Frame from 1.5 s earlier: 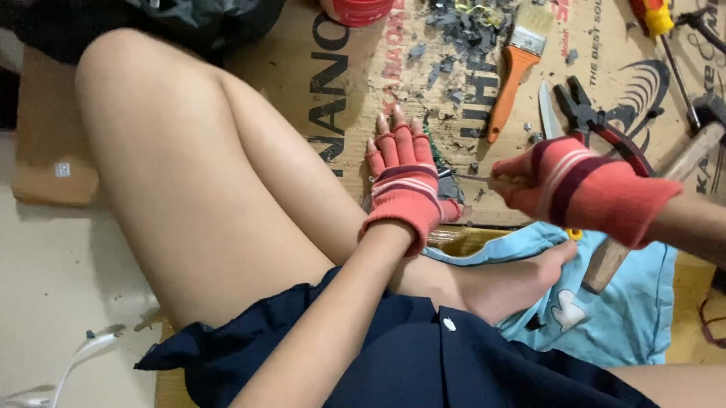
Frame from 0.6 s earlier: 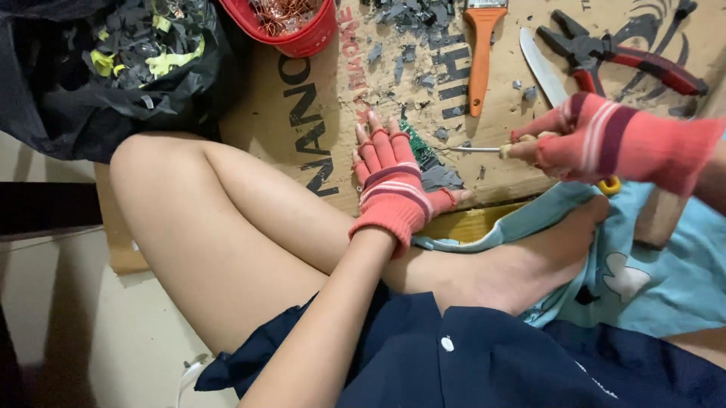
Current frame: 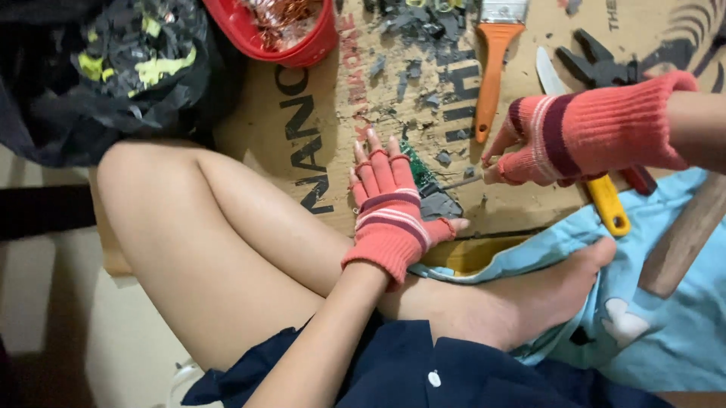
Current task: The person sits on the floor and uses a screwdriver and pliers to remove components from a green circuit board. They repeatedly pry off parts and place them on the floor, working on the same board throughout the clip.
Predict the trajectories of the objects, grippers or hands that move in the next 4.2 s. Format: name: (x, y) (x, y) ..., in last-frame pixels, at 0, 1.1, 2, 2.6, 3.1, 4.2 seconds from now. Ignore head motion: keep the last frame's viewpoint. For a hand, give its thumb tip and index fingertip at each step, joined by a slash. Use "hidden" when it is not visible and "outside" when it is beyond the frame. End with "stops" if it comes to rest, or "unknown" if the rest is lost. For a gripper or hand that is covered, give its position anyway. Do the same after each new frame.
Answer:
green circuit board with gray potting: (427, 185) (435, 187) (432, 182) (437, 177) (418, 181) (462, 194)
small screwdriver with tape-wrapped handle: (488, 175) (493, 199) (485, 196) (548, 134) (581, 177) (545, 232)
left hand: (463, 223)/(389, 140) (470, 222)/(386, 141) (461, 226)/(387, 139) (479, 226)/(387, 132) (357, 136)/(326, 126) (438, 240)/(403, 182)
right hand: (512, 173)/(511, 163) (519, 216)/(505, 205) (496, 236)/(482, 191) (551, 147)/(550, 113) (579, 192)/(584, 171) (547, 249)/(534, 232)

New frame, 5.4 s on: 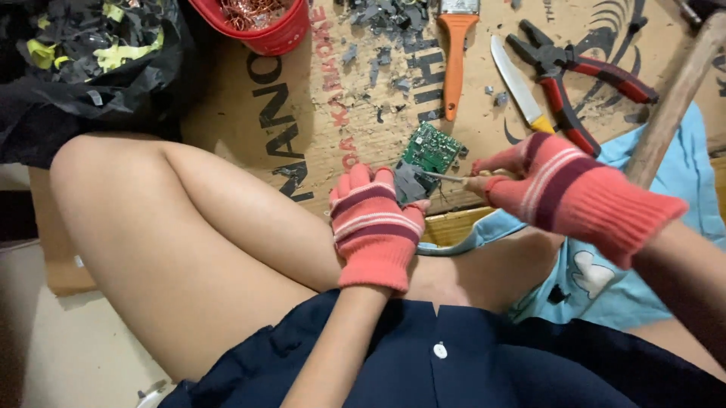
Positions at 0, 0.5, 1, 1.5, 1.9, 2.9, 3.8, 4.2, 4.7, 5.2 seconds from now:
green circuit board with gray potting: (423, 162) (421, 161) (420, 154) (422, 149) (426, 154) (432, 147) (431, 154) (397, 150) (371, 115) (381, 112)
small screwdriver with tape-wrapped handle: (476, 182) (439, 163) (429, 168) (426, 187) (425, 173) (497, 141) (533, 158) stops
red and black pliers: (569, 75) (569, 75) (569, 75) (569, 75) (569, 75) (569, 75) (555, 66) (565, 68) (524, 98) (470, 167)
left hand: (428, 200)/(388, 172) (429, 192)/(391, 167) (424, 180)/(394, 166) (420, 186)/(400, 176) (418, 188)/(406, 183) (420, 186)/(393, 173) (430, 178)/(388, 147) (389, 176)/(348, 152) (384, 179)/(357, 155) (387, 173)/(348, 123)
right hand: (485, 192)/(468, 178) (452, 165)/(461, 164) (455, 168)/(455, 173) (443, 195)/(452, 188) (444, 173)/(458, 185) (521, 131)/(519, 125) (556, 134)/(584, 103) (560, 121)/(584, 104) (532, 144)/(521, 137) (496, 198)/(476, 185)

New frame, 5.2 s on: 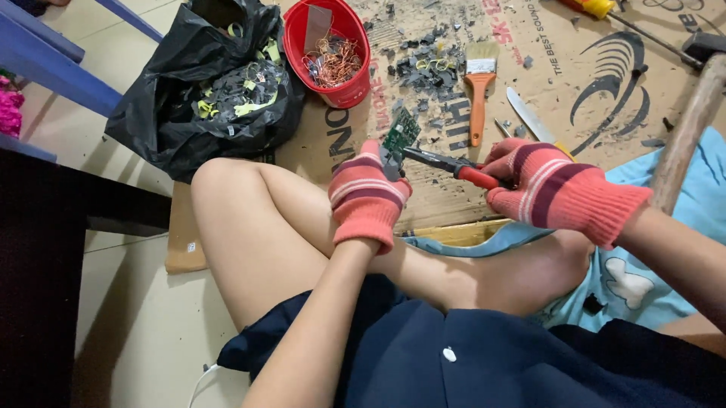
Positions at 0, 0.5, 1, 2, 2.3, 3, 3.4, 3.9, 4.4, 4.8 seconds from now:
green circuit board with gray potting: (398, 141) (410, 133) (413, 112) (399, 156) (401, 161) (449, 178) (453, 188) stops
small screwdriver with tape-wrapped handle: (505, 131) (505, 131) (505, 131) (505, 131) (505, 131) (509, 148) (476, 170) (484, 165) (444, 136) (376, 131)
red and black pliers: (463, 170) (458, 173) (464, 187) (389, 70) (525, 54) (579, 129) stops
left hand: (403, 182)/(376, 150) (410, 168)/(392, 155) (403, 158)/(395, 124) (414, 185)/(400, 170) (414, 191)/(399, 178) (449, 212)/(421, 173) (444, 215)/(425, 184) (434, 219)/(419, 202) (435, 219)/(420, 199) (434, 201)/(424, 188)
right hand: (492, 198)/(478, 192) (482, 206)/(481, 175) (470, 203)/(461, 205) (421, 89)/(413, 96) (553, 96)/(544, 87) (534, 180)/(552, 163) (506, 211)/(503, 200) (499, 208)/(500, 205) (473, 184)/(478, 185) (457, 173)/(463, 184)

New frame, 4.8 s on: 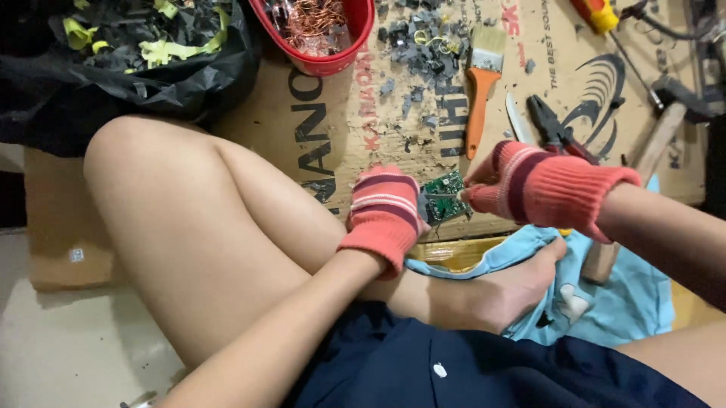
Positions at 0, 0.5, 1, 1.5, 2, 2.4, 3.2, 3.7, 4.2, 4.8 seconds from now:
green circuit board with gray potting: (441, 198) (451, 199) (445, 197) (445, 202) (453, 197) (458, 206) (448, 198) stops
small screwdriver with tape-wrapped handle: (465, 195) (444, 195) (447, 206) (434, 200) (464, 215) (487, 157) (503, 219) (492, 209) (479, 215) (474, 213)
left hand: (419, 205)/(406, 185) (416, 190)/(413, 189) (420, 206)/(417, 206) (417, 200)/(414, 201) (427, 211)/(420, 203) (434, 220)/(420, 202) (424, 220)/(414, 191) (425, 220)/(407, 198) (423, 222)/(406, 202) (428, 216)/(409, 198)
right hand: (477, 201)/(473, 207) (466, 213)/(467, 207) (471, 230)/(472, 218) (449, 221)/(457, 216) (461, 227)/(470, 223) (489, 172)/(485, 176) (506, 239)/(491, 223) (503, 237)/(478, 217) (496, 250)/(485, 238) (492, 247)/(484, 241)

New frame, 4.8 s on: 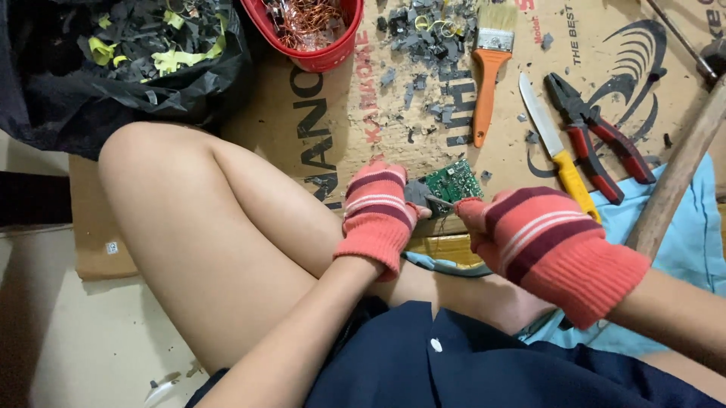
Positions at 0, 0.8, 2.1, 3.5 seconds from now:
green circuit board with gray potting: (444, 188) (443, 186) (440, 191) (443, 170)
small screwdriver with tape-wrapped handle: (456, 206) (452, 209) (449, 168) (455, 208)
left hand: (421, 207)/(401, 188) (421, 208)/(399, 191) (419, 196)/(394, 180) (434, 191)/(408, 173)
right hand: (484, 240)/(476, 234) (438, 260)/(474, 209) (474, 176)/(457, 160) (574, 198)/(463, 191)

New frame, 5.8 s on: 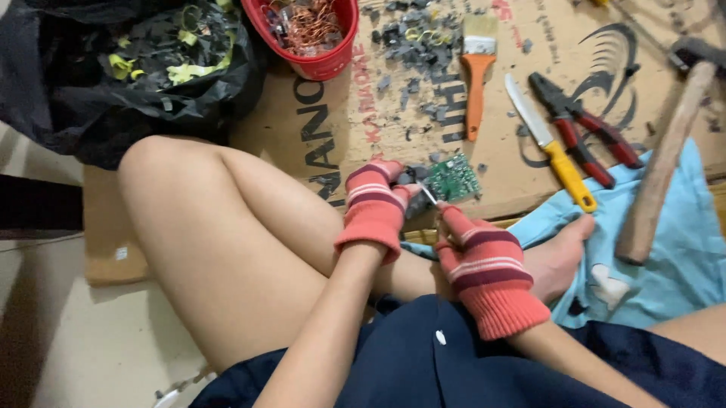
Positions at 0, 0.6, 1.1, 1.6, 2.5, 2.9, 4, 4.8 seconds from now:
green circuit board with gray potting: (440, 185) (429, 185) (440, 180) (440, 182) (407, 188) (411, 191) (448, 206) (422, 203)
small screwdriver with tape-wrapped handle: (441, 212) (444, 212) (546, 187) (515, 196) stops
red and black pliers: (576, 122) (576, 122) (576, 122) (570, 114) (509, 172) (488, 196) (489, 201) (485, 184)
gray potting fragment: (406, 177) (383, 127) (360, 79) stops
left hand: (419, 190)/(406, 177) (408, 142)/(405, 148) (428, 202)/(390, 176) (433, 214)/(398, 183) (404, 119)/(396, 135) (411, 118)/(401, 139) (419, 144)/(402, 179) (408, 157)/(409, 149)
right hand: (436, 248)/(436, 214) (433, 250)/(432, 217) (519, 199)/(519, 179) (573, 165)/(616, 135) (543, 221)/(528, 191) (524, 238)/(511, 192) (514, 252)/(523, 198) (517, 227)/(492, 185)

